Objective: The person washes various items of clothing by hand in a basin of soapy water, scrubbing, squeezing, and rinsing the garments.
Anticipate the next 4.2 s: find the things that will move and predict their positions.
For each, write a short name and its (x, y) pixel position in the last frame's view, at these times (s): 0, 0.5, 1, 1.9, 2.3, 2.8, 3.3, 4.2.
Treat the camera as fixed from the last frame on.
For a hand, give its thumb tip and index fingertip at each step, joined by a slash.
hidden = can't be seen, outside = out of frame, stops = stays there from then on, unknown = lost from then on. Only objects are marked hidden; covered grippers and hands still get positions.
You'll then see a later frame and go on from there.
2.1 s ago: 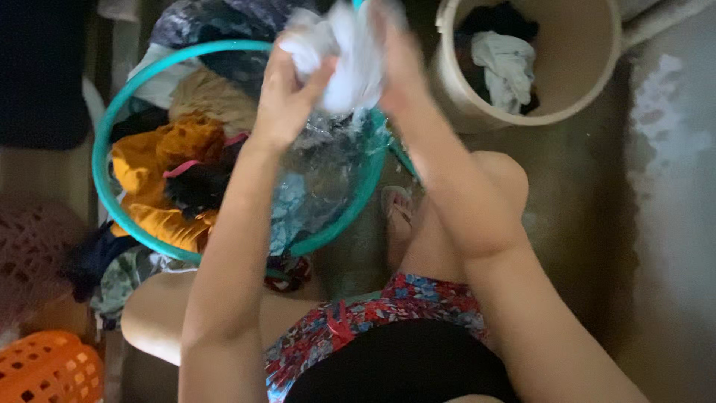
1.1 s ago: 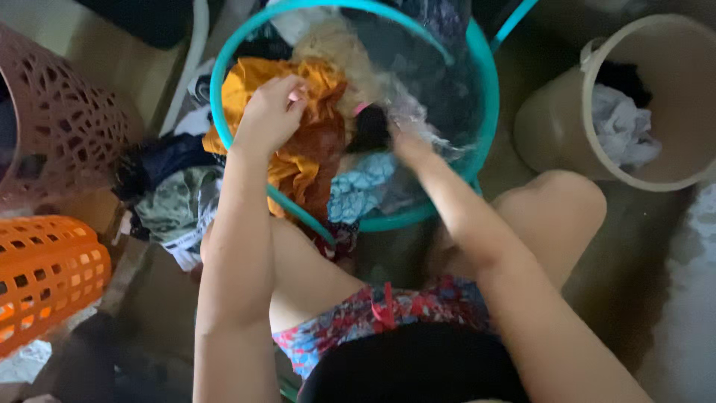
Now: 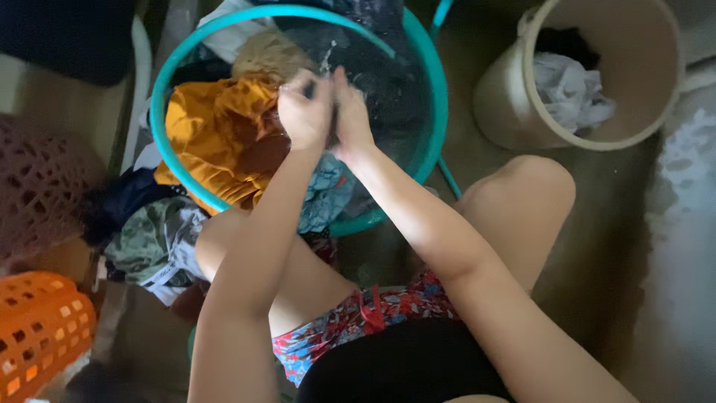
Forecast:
black garment with pink trim: (329, 110) (564, 26) (552, 70) stops
light blue patterned garment: (324, 193) (313, 193) (337, 168) (367, 128) (544, 33) stops
orange garment: (224, 134) (224, 134) (224, 134) (224, 134) (223, 154) (218, 170) (294, 89) (293, 120)
left hand: (329, 73)/(323, 86) (308, 184)/(303, 178) (307, 179)/(304, 155) (356, 113)/(340, 108) (313, 136)/(318, 135) (277, 198)/(268, 176) (240, 85)/(216, 52) (333, 161)/(325, 125)
right hand: (340, 73)/(324, 82) (488, 12)/outside (337, 149)/(342, 141) (400, 60)/(387, 88) (448, 20)/(447, 22) (286, 169)/(277, 158) (366, 25)/(373, 4) (331, 139)/(320, 109)

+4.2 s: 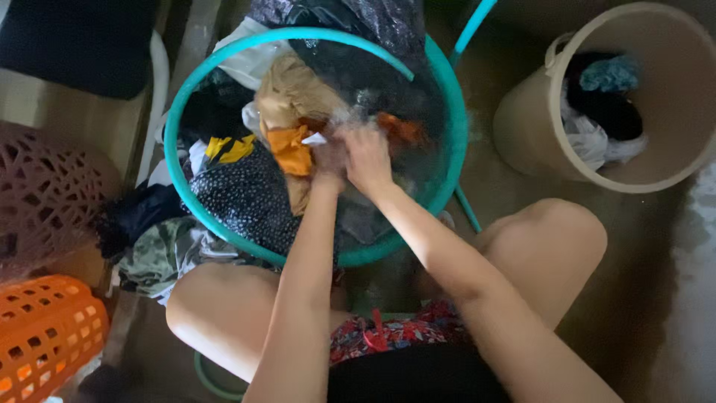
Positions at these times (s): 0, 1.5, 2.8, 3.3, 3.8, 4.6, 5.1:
orange garment: (319, 143) (322, 183) hidden hidden hidden hidden hidden
tan garment: (293, 101) (293, 101) (303, 113) (368, 70) (341, 140) (346, 98) (321, 139)
left hand: (355, 177)/(350, 140) (332, 125)/(326, 121) (189, 171)/(178, 143) (290, 77)/(288, 63) (322, 166)/(313, 124) (322, 115)/(298, 76) (312, 129)/(306, 109)
right hand: (356, 158)/(347, 127) (341, 115)/(319, 115) (325, 150)/(322, 133) (407, 2)/(409, 5) (358, 143)/(366, 139) (395, 74)/(357, 61) (341, 105)/(316, 107)

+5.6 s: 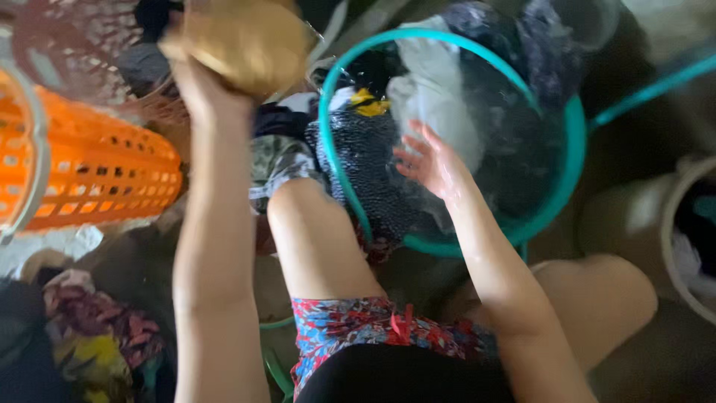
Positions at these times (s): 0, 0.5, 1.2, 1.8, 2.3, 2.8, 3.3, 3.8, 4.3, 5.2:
tan garment: (246, 43) (123, 80) stops
navy polka-dot garment: (364, 168) (347, 159) (396, 161) (492, 118) (416, 129) (429, 157) (563, 97) (562, 116) (493, 145) (148, 30)
left hand: (171, 37)/(202, 17) (273, 97)/(277, 81) (342, 173)/(352, 130) (427, 100)/(432, 48) (416, 174)/(422, 128) (412, 170)/(420, 131) (408, 38)/(437, 25) (426, 133)/(435, 96) (470, 132)/(466, 108) (30, 17)/outside
right hand: (425, 128)/(411, 122) (378, 181)/(385, 182) (453, 142)/(454, 141) (585, 119)/(600, 107) (441, 151)/(449, 143) (459, 129)/(454, 129) (645, 33)/(614, 15) (575, 78)/(538, 69) (454, 121)/(437, 120) (420, 139)/(414, 137)

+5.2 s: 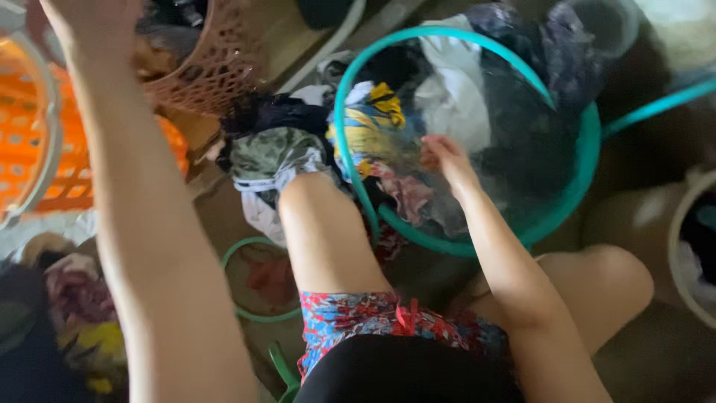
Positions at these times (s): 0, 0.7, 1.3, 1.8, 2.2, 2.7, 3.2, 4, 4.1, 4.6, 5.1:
yellow and blue garment: (375, 125) (388, 129) (425, 134) (462, 71) (440, 82) (380, 98) (164, 26) stops
pink and white floral garment: (403, 193) (403, 193) (403, 193) (403, 193) (403, 193) (403, 193) (385, 170) (522, 113) (522, 114) (486, 118) outside
left hand: outside (376, 101)/(380, 88) (391, 136)/(392, 97) (449, 79)/(439, 47) (416, 39)/(443, 44) (378, 75)/(370, 66) (288, 56)/(280, 25) (517, 141)/(536, 91) (519, 140)/(532, 100) (529, 115)/(509, 108) (425, 212)/(431, 199)
right hand: (430, 141)/(423, 139) (417, 132)/(413, 124) (453, 84)/(452, 89) (500, 59)/(472, 55) (451, 63)/(455, 59) (426, 92)/(401, 94) (402, 157)/(398, 168) (578, 103)/(545, 91) (588, 101)/(566, 92) (532, 117)/(510, 111) (496, 124)/(497, 113)

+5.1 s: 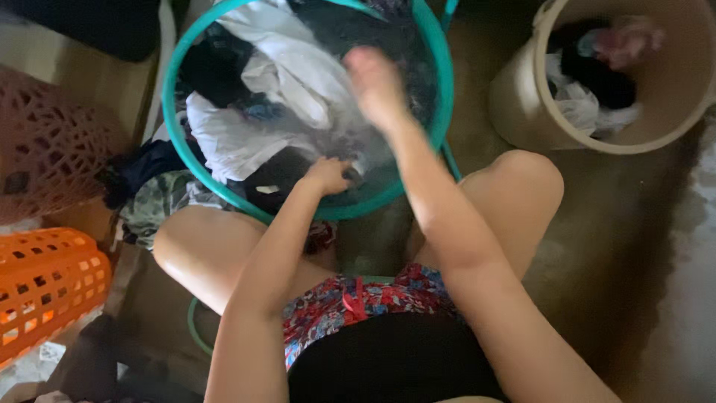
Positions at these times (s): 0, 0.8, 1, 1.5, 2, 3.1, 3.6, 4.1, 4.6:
large white garment: (296, 67) (327, 80) (344, 76) (342, 68) (341, 89) (365, 25) (331, 41) (324, 10) (373, 32)
off-white garment: (233, 140) (212, 135) (232, 145) (335, 125) (334, 154) (350, 165) stops
left hand: (353, 185)/(353, 168) (266, 134)/(262, 136) (319, 120)/(314, 120) (312, 143)/(292, 105) (323, 167)/(319, 156) (323, 91)/(281, 59) (340, 80)/(323, 13) (305, 53)/(272, 24) (352, 27)/outside
right hand: (357, 73)/(352, 62) (349, 93)/(349, 69) (313, 122)/(305, 106) (363, 93)/(356, 61) (356, 168)/(354, 165) outside (329, 65)/(334, 43) outside (380, 24)/(336, 24)

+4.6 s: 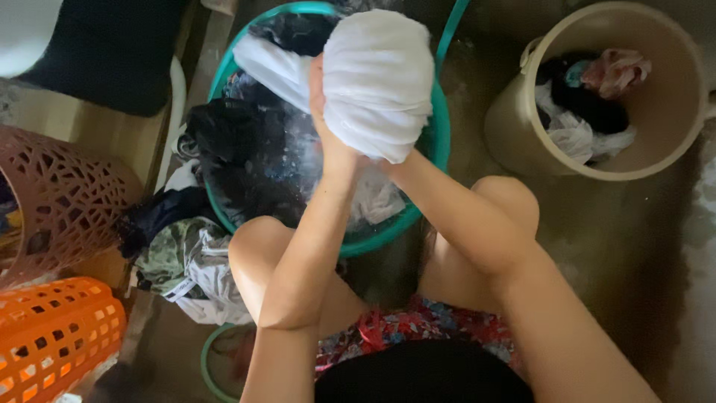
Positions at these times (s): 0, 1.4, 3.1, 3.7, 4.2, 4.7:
large white garment: (375, 84) (582, 113) stops
teal water hose: (257, 20) (257, 20) (69, 125) (281, 111) (261, 110) (254, 239)
small black garment: hidden hidden hidden hidden (335, 167) (291, 91)
left hand: (356, 82)/(335, 54) (202, 202)/(199, 193) (156, 260)/(133, 242) (263, 177)/(253, 160) (254, 179)/(245, 155) (282, 116)/(276, 94)
right hand: (381, 73)/(341, 75) (445, 35)/(451, 31) (355, 12)/(364, 4) (395, 116)/(397, 104) (326, 163)/(323, 158) (293, 42)/(287, 50)

